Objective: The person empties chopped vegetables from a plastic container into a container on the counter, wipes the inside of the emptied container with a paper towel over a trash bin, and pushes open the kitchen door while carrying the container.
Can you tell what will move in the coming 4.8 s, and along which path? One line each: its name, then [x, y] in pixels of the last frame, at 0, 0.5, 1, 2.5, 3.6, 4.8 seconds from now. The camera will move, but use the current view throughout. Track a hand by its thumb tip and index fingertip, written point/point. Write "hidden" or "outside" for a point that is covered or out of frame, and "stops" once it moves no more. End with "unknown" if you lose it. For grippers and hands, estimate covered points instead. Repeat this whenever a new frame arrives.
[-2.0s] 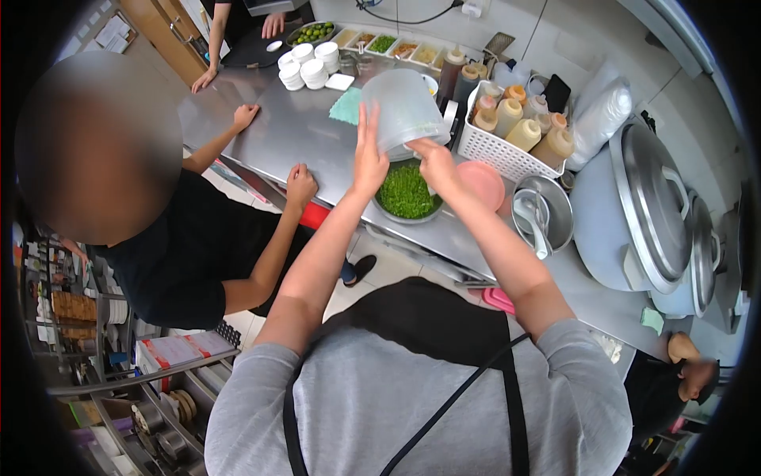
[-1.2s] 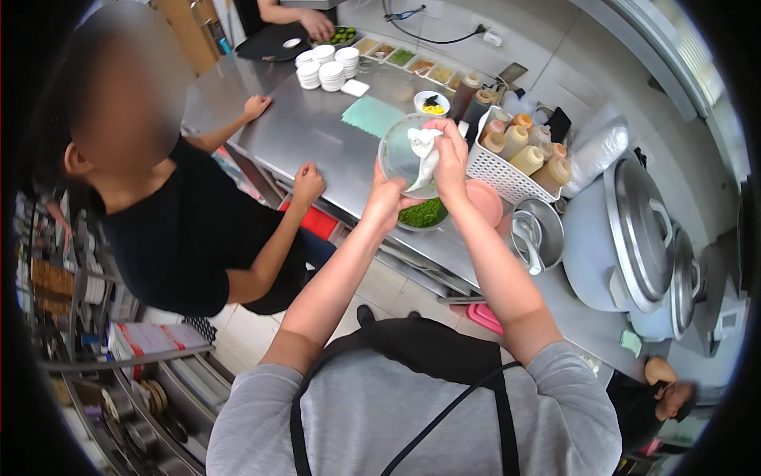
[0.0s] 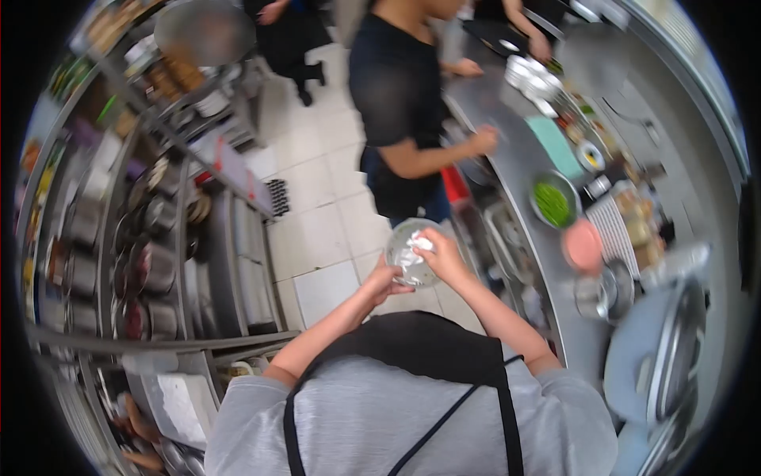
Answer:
translucent round plastic container: [416, 252] [264, 235] [236, 151] [294, 24] outside outside
white paper towel: [416, 246] [268, 223] [241, 132] [291, 32] outside hidden
left hand: [401, 274]/[395, 249] [261, 257]/[245, 242] [239, 168]/[220, 163] [283, 32]/[283, 21] outside outside
right hand: [414, 250]/[418, 239] [265, 226]/[269, 216] [244, 132]/[243, 132] [291, 29]/[291, 31] outside outside

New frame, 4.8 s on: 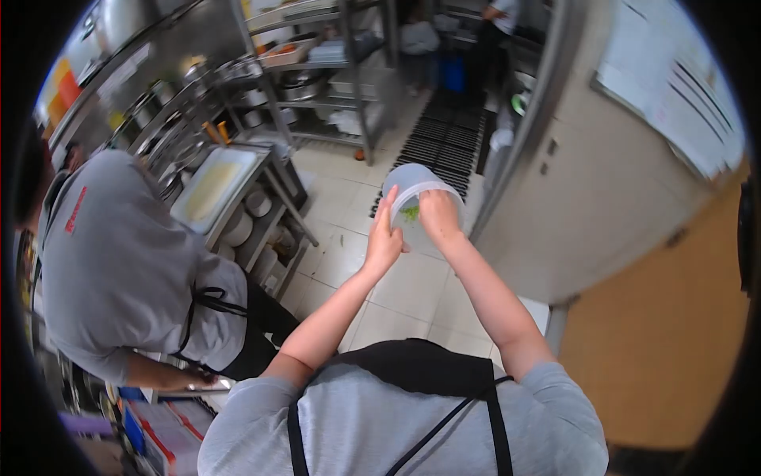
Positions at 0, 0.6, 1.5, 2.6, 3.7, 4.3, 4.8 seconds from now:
translucent round plastic container: [421, 206] [288, 116] [255, 72] [223, 72] [213, 74] [209, 78] [208, 79]
left hand: [394, 232]/[395, 187] [285, 141]/[273, 117] [252, 89]/[244, 75] [222, 84]/[215, 73] [212, 87]/[208, 74] stops
right hand: [422, 202]/[422, 199] [313, 131]/[308, 129] [251, 92]/[247, 91] [217, 88]/[213, 88] [208, 90]/[204, 89] [218, 89]/[213, 91] [222, 86]/[216, 87]

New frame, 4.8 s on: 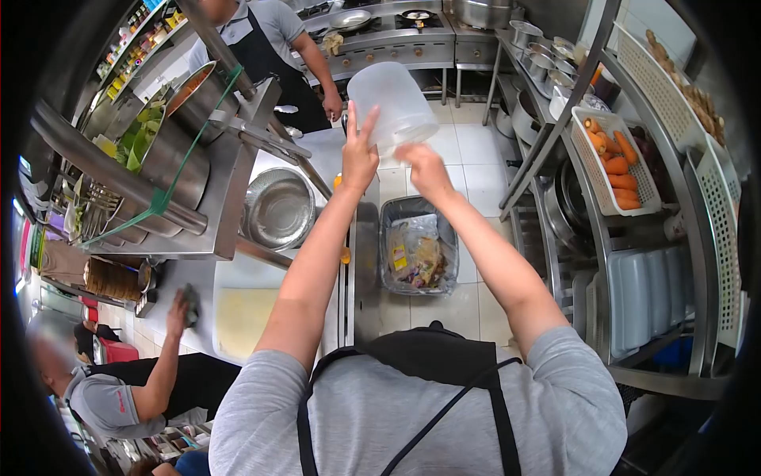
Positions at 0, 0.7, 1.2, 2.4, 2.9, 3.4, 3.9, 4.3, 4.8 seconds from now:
translucent round plastic container: [392, 109] [375, 124] [399, 129] [374, 112] [395, 130] [392, 154] [383, 155] [357, 138] [360, 162]
white paper towel: hidden [421, 131] hidden hidden [389, 163] [401, 126] [413, 179] [442, 228] [406, 209]
left hand: [370, 147]/[379, 107] [356, 149]/[343, 108] [374, 162]/[372, 117] [349, 146]/[339, 106] [368, 165]/[367, 123] [371, 182]/[365, 140] [364, 189]/[353, 151] [352, 171]/[330, 146] [346, 196]/[320, 163]
right hand: [416, 160]/[399, 148] [424, 159]/[411, 148] [392, 127]/[390, 119] [445, 215]/[438, 214] [393, 162]/[386, 157] [408, 139]/[404, 131] [420, 171]/[430, 179] [439, 220]/[444, 217] [415, 200]/[406, 192]

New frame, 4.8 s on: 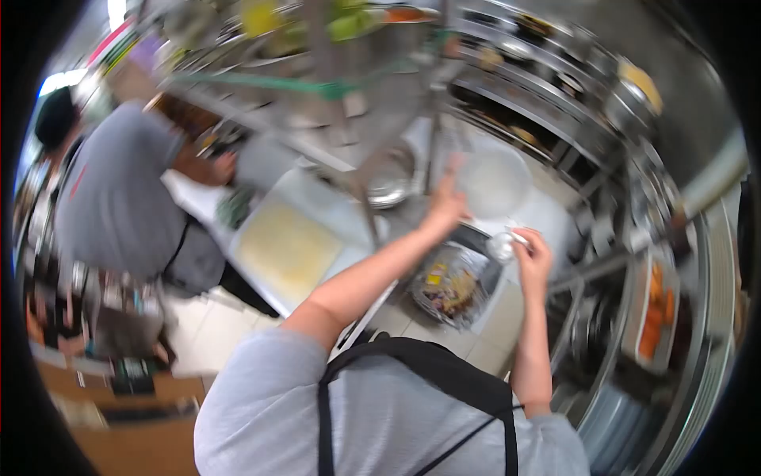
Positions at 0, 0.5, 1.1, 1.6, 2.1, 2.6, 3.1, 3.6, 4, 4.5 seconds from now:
translucent round plastic container: [491, 182] [455, 234] [397, 286] [225, 386] [190, 418] [144, 374] [130, 351] [109, 344] [96, 328] [86, 333]
left hand: [461, 201]/[457, 159] [442, 246]/[441, 213] [373, 301]/[370, 254] [224, 415]/[211, 382] [196, 442]/[185, 425] [149, 393]/[142, 385] [130, 364]/[130, 363] [110, 352]/[109, 356] [98, 336]/[97, 342] [91, 341]/[91, 345]
right hand: [515, 243]/[513, 232] [440, 239]/[435, 230] [479, 262]/[478, 255] [358, 366]/[345, 364] [219, 358]/[213, 353] [138, 340]/[139, 335] [86, 322]/[82, 317] [88, 255]/[84, 248] [87, 291]/[81, 289] [85, 321]/[81, 322]

